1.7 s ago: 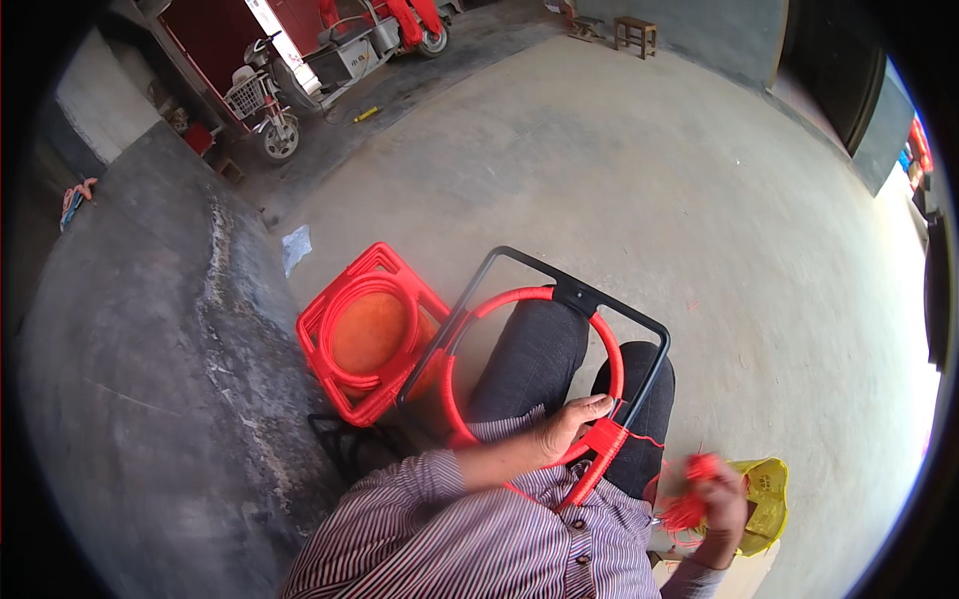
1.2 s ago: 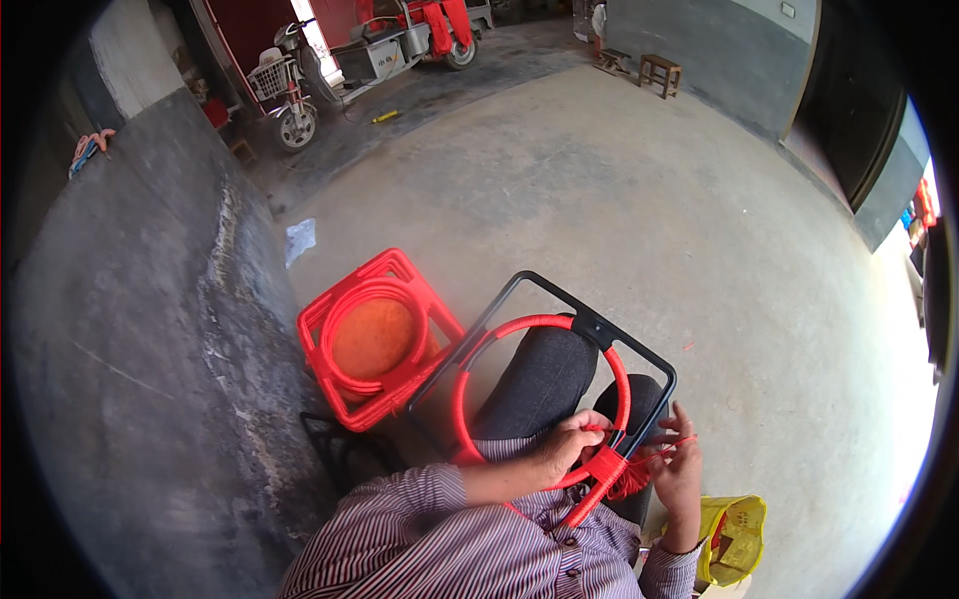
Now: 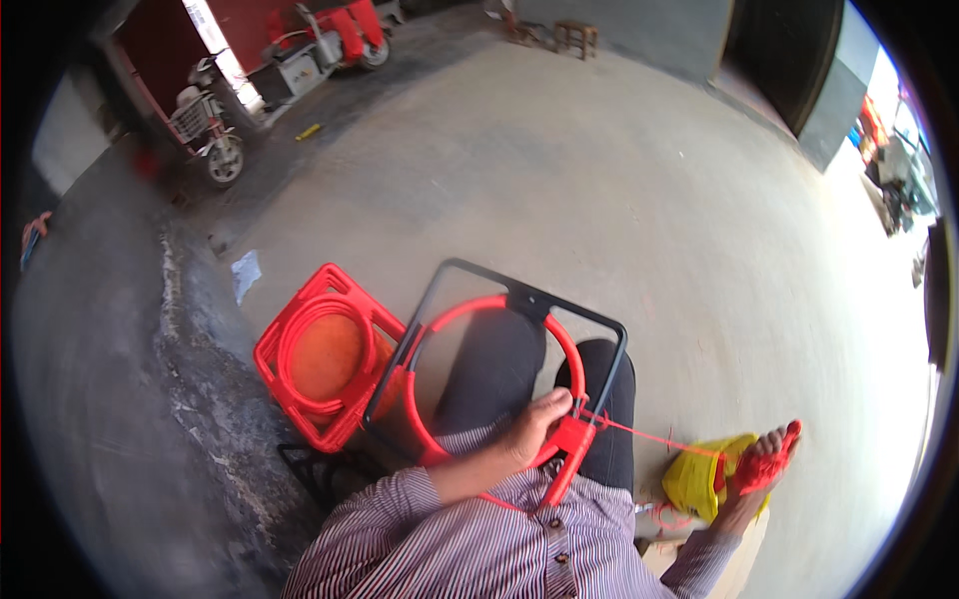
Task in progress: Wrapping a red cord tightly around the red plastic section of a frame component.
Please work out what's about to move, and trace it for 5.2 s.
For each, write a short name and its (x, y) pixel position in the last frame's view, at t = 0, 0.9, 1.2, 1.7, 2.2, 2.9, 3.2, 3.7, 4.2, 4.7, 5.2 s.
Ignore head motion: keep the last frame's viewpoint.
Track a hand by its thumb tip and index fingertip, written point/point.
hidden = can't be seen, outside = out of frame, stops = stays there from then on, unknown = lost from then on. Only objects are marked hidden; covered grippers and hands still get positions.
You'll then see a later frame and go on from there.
bundle of red cord: (764, 463) (629, 462) (647, 437) (580, 376) (646, 423) (620, 435) (690, 443) (663, 466) (603, 426) (578, 400) (590, 386)
left hand: (564, 397)/(582, 397) (547, 410)/(560, 409) (551, 414)/(563, 411) (540, 406)/(547, 371) (548, 411)/(563, 389) (553, 419)/(558, 413) (551, 405)/(560, 403) (561, 389)/(586, 399) (559, 397)/(566, 394) (575, 416)/(573, 388) (565, 409)/(565, 388)
right hand: (795, 436)/(785, 434) (617, 450)/(627, 458) (639, 425)/(648, 416) (611, 397)/(633, 379) (677, 436)/(677, 417) (601, 419)/(610, 416) (686, 421)/(691, 411) (660, 461)/(656, 444) (606, 414)/(646, 349) (600, 403)/(607, 373) (612, 396)/(616, 378)

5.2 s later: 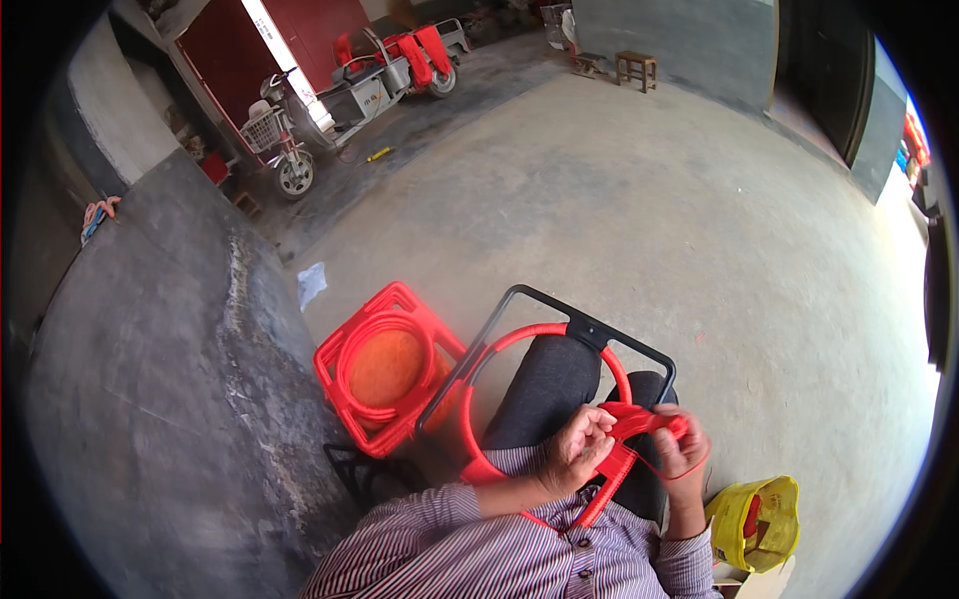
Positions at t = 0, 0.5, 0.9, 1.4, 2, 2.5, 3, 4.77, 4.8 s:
bundle of red cord: (635, 421) (672, 455) (742, 476) (658, 479) (647, 507) (677, 432) (598, 401) (769, 500) (751, 496)
left hand: (609, 440)/(612, 421) (591, 420)/(593, 408) (605, 423)/(620, 413) (600, 436)/(621, 425) (589, 442)/(608, 434) (591, 427)/(608, 418) (589, 443)/(606, 413) (594, 426)/(615, 427) (592, 424)/(614, 427)
right hand: (655, 432)/(661, 415) (697, 470)/(705, 457) (782, 463)/(774, 447) (637, 468)/(640, 462) (637, 499)/(642, 507) (678, 448)/(691, 419) (618, 460)/(631, 449) (790, 491)/(785, 477) (763, 484)/(758, 467)

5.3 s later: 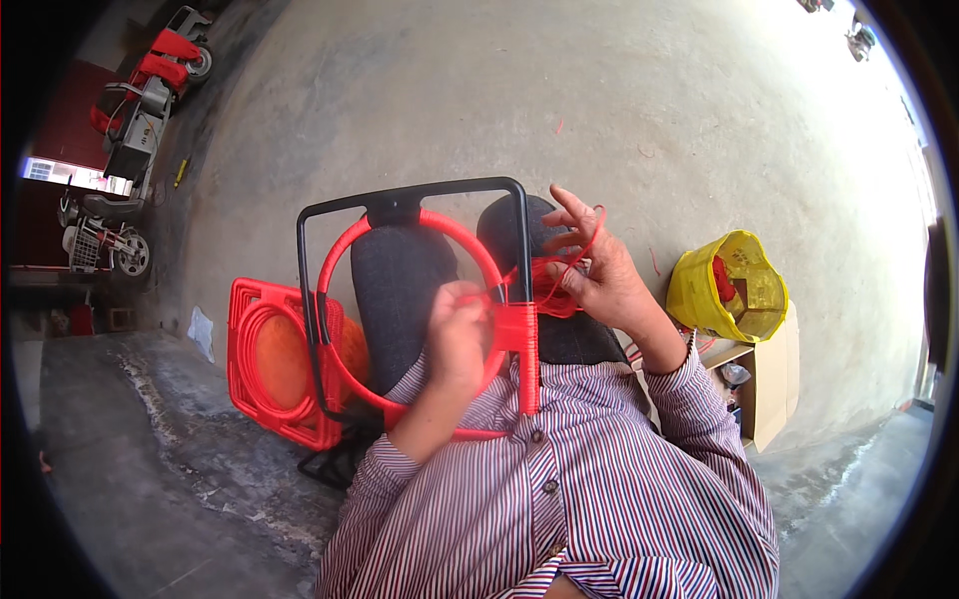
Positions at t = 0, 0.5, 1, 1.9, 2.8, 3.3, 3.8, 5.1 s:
bundle of red cord: (547, 289) (545, 269) (701, 240) (562, 314) (730, 256) (507, 278) (460, 274) (642, 362)
left hand: (472, 296)/(477, 285) (470, 300)/(462, 282) (477, 294)/(490, 260) (493, 308)/(499, 304) (490, 297)/(511, 301) (486, 299)/(482, 266) (498, 313)/(512, 288) (501, 304)/(500, 286)
right hand: (551, 282)/(554, 207) (570, 276)/(572, 266) (711, 206)/(706, 215) (536, 298)/(538, 296) (731, 233)/(725, 232) (513, 303)/(490, 280) (535, 311)/(540, 285) (627, 363)/(637, 337)

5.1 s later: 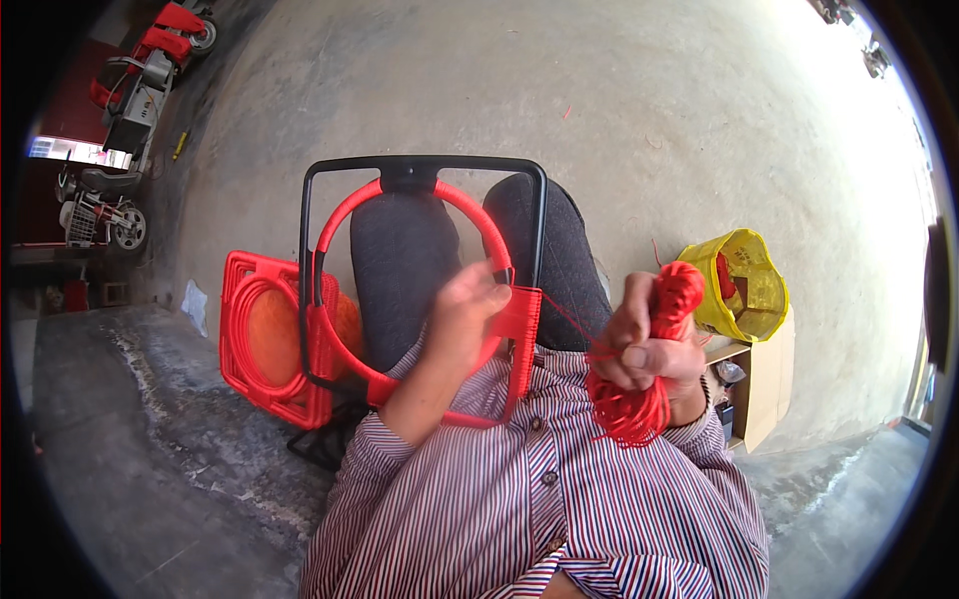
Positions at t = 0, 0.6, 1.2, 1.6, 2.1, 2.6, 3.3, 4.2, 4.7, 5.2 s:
bundle of red cord: (649, 356) (556, 286) (534, 278) (695, 269) (608, 312) (654, 282) (510, 269) (740, 284) (598, 304) (780, 267)
left hand: (502, 288)/(501, 269) (462, 262)/(502, 263) (459, 284)/(473, 270) (486, 282)/(505, 247) (488, 288)/(510, 267) (479, 289)/(496, 262) (486, 282)/(479, 241) (491, 287)/(506, 263) (504, 293)/(510, 276) (480, 259)/(520, 258)
right hand: (634, 357)/(644, 331) (554, 300)/(542, 270) (565, 307)/(554, 273) (694, 230)/(681, 212) (591, 293)/(596, 298) (655, 247)/(651, 239) (518, 282)/(503, 248) (783, 267)/(763, 251) (576, 294)/(576, 277) (805, 246)/(798, 239)

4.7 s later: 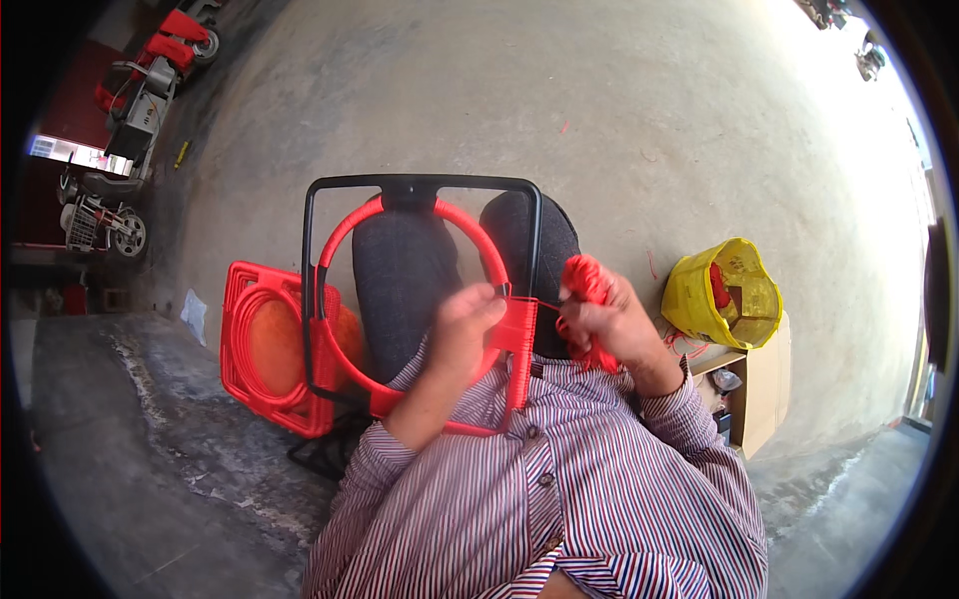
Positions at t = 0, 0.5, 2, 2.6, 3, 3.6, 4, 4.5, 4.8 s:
bundle of red cord: (589, 311) (771, 272) (744, 273) (668, 294) (653, 328) (492, 278) (467, 258) (743, 290) (587, 306)
left hand: (499, 302)/(504, 286) (476, 270)/(514, 269) (471, 270)/(495, 252) (482, 295)/(512, 278) (485, 299)/(511, 277) (483, 290)/(480, 249) (500, 303)/(513, 276) (488, 297)/(508, 272) (497, 296)/(504, 274)
right hand: (568, 302)/(567, 286) (795, 251)/(788, 244) (769, 246)/(762, 249) (657, 258)/(662, 276) (637, 309)/(643, 318) (511, 287)/(497, 254) (533, 309)/(532, 277) (779, 265)/(768, 246) (557, 300)/(559, 286)

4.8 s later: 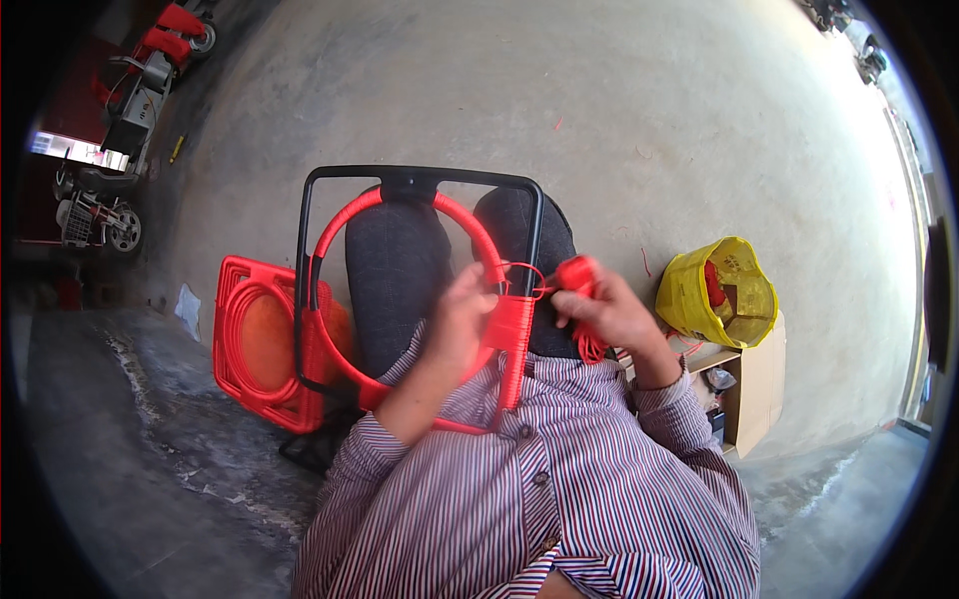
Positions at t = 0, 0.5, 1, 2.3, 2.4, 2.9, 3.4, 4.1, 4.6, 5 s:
bundle of red cord: (583, 304) (650, 298) (626, 329) (579, 307) (633, 269) (617, 294) (676, 283) (631, 334) (592, 236) (438, 263)
left hand: (492, 293)/(499, 271) (497, 294)/(499, 283) (468, 269)/(508, 261) (481, 275)/(477, 265) (470, 268)/(477, 251) (478, 290)/(508, 262) (468, 296)/(496, 268) (478, 297)/(502, 280) (479, 281)/(499, 262) (477, 295)/(479, 258)
right hand: (552, 297)/(554, 284) (649, 265)/(648, 257) (630, 338)/(615, 323) (605, 295)/(615, 288) (668, 247)/(653, 237) (606, 281)/(592, 269) (666, 261)/(661, 253) (609, 311)/(617, 329) (596, 256)/(596, 228) (546, 274)/(555, 255)

